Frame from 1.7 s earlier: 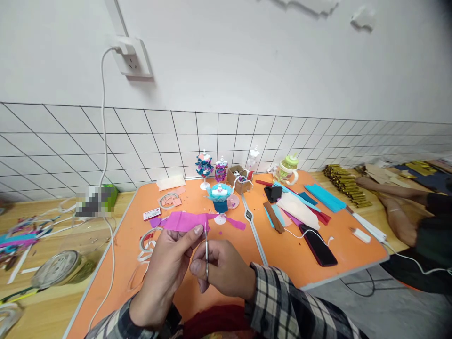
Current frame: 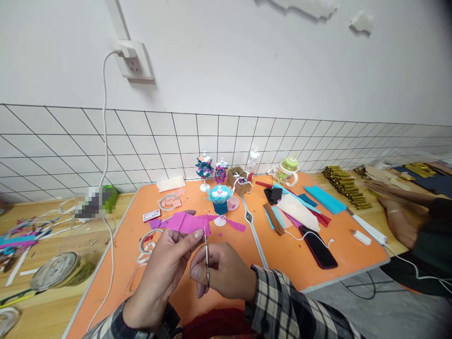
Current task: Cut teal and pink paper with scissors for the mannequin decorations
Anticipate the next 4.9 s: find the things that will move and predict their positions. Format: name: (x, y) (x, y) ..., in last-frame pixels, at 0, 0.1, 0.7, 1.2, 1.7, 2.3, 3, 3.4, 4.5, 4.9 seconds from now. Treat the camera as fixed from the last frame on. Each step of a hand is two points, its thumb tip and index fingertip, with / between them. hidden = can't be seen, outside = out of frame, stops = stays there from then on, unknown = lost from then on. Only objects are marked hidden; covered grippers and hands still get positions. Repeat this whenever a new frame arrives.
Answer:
left hand: (205, 231)/(191, 244) (206, 230)/(193, 246) (207, 230)/(192, 247) (205, 229)/(189, 239) (201, 229)/(193, 236) (200, 227)/(192, 234) (194, 222)/(190, 219) (195, 223)/(192, 218) (203, 226)/(191, 231) (204, 228)/(189, 229)
right hand: (180, 279)/(193, 273) (181, 276)/(193, 272) (179, 277)/(192, 272) (180, 274)/(191, 273) (180, 269)/(191, 268) (177, 273)/(187, 269) (199, 293)/(198, 300) (184, 287)/(188, 295) (181, 276)/(185, 279) (176, 278)/(188, 272)

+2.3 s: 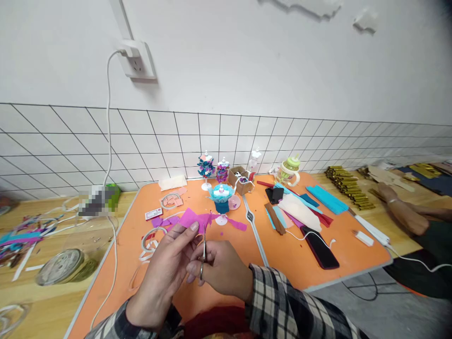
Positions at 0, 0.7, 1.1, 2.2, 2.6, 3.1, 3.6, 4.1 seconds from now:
small metal scissors: (204, 256) (211, 262) (205, 265) (206, 260) (205, 258) stops
left hand: (202, 225)/(194, 232) (196, 220)/(192, 217) (197, 221)/(194, 216) (205, 224)/(193, 229) (206, 226)/(191, 227) (205, 227)/(190, 229) (206, 226)/(189, 234) (207, 224)/(192, 228)
right hand: (180, 270)/(189, 267) (201, 289)/(200, 297) (186, 284)/(190, 292) (184, 272)/(187, 276) (178, 275)/(190, 270) (180, 271)/(191, 269) stops

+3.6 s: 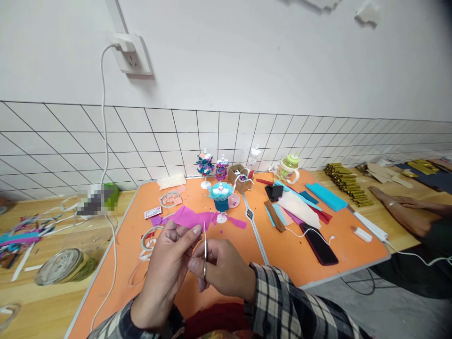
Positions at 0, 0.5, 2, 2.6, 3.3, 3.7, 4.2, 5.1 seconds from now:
pink crepe paper piece: (191, 218) (191, 219) (189, 218) (190, 217) (189, 219) (188, 218) (184, 215) (183, 214)
left hand: (205, 225)/(188, 233) (206, 223)/(191, 227) (206, 224)/(186, 235) (206, 223)/(187, 232) (202, 227)/(196, 217) (204, 233)/(197, 213) stops
right hand: (183, 268)/(193, 268) (181, 269)/(191, 270) (181, 268)/(194, 267) (179, 271)/(195, 268) (180, 278)/(193, 272) (190, 285)/(199, 278) (184, 284)/(196, 275) (184, 282)/(195, 279)

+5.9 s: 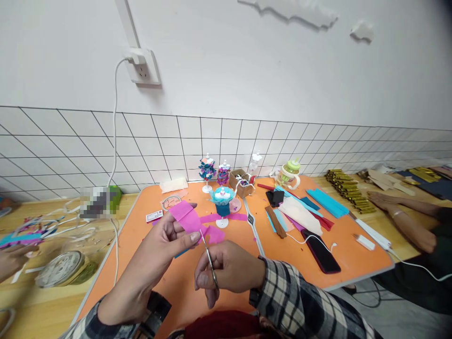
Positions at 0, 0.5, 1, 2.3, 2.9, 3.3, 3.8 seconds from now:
small metal scissors: (210, 260) (209, 264) (215, 263) (214, 263) (215, 269) (216, 271) (216, 258)
pink crepe paper piece: (186, 218) (186, 218) (191, 218) (194, 220) (196, 225) (199, 225) (208, 229)
left hand: (205, 231)/(199, 209) (198, 225)/(195, 205) (202, 231)/(203, 210) (204, 246)/(205, 212) (201, 255)/(212, 211) (204, 242)/(213, 216) (190, 214)/(203, 208)
right hand: (187, 295)/(199, 290) (195, 297)/(196, 296) (205, 294)/(205, 297) (196, 299)/(204, 294) (207, 305)/(208, 305) (208, 307)/(210, 309) (202, 286)/(204, 292)

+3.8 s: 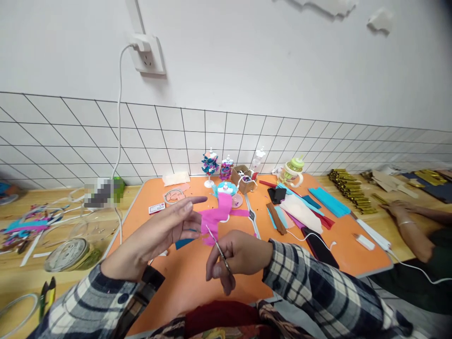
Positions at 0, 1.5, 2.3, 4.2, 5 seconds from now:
small metal scissors: (220, 250) (206, 258) (208, 257) (223, 230) (223, 231)
pink crepe paper piece: (212, 221) (207, 233) (204, 238) stops
left hand: (196, 206)/(207, 201) (210, 234)/(202, 229) (205, 230)/(202, 233) (202, 236)/(210, 245) (209, 237)/(209, 247)
right hand: (208, 276)/(208, 282) (189, 266)/(185, 274) (186, 279)/(186, 276) (206, 240)/(207, 224) (205, 236)/(208, 221)

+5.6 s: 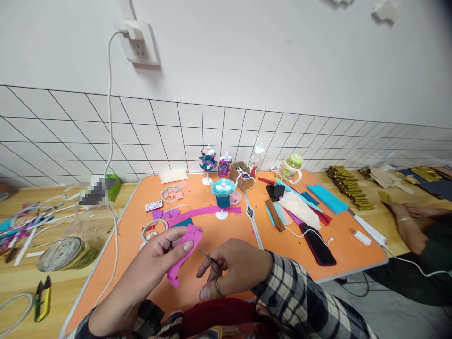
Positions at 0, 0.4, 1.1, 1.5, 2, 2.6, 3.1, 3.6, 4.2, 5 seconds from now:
small metal scissors: (213, 266) (214, 267) (214, 266) (212, 268) (213, 266) (211, 265) (212, 264) (212, 265) (210, 264) (205, 246)
pink crepe paper piece: (185, 248) (188, 249) (187, 251) (187, 251) (187, 250) (191, 245) (192, 242) (190, 243) (189, 243) (191, 234)
left hand: (196, 243)/(197, 240) (198, 248)/(201, 237) (197, 247)/(201, 237) (200, 250)/(204, 237) (197, 252)/(200, 238) (199, 250)/(200, 232) (199, 246)/(194, 226) (193, 247)/(192, 226) (194, 248)/(193, 225) (188, 230)/(184, 208)
right hand: (198, 306)/(198, 284) (200, 308)/(200, 285) (196, 307)/(197, 287) (194, 312)/(195, 289) (195, 304)/(195, 288) (192, 307)/(191, 284) (192, 304)/(192, 284) (193, 301)/(192, 286) (193, 309)/(191, 282) (198, 259)/(206, 243)

